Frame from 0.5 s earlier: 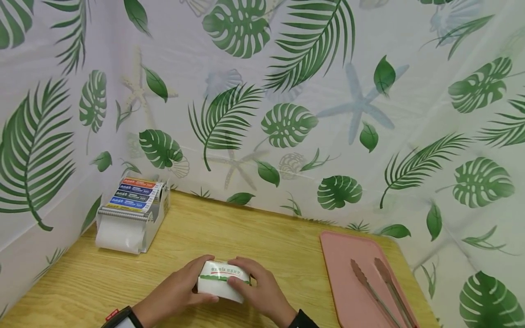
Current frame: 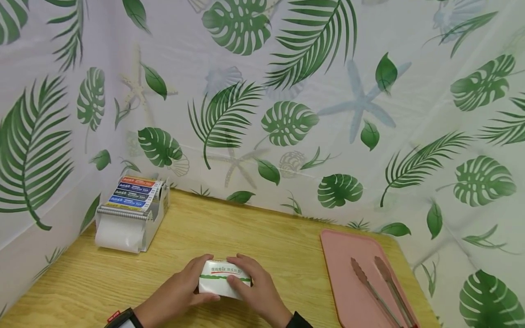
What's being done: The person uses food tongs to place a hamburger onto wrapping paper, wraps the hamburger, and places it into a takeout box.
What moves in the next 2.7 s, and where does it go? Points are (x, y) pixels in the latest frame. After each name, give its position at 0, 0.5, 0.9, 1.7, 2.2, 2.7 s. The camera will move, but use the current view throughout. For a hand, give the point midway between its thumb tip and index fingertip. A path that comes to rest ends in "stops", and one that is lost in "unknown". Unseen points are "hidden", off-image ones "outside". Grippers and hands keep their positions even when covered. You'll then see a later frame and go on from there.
white and green burger takeout box: (224, 281) (225, 283) (228, 288) (228, 291) (234, 297) (238, 300)
left hand: (229, 265) (231, 269) (231, 267) (232, 272) (236, 285) (242, 283)
right hand: (238, 257) (250, 258) (252, 273) (255, 281) (257, 298) (259, 290)

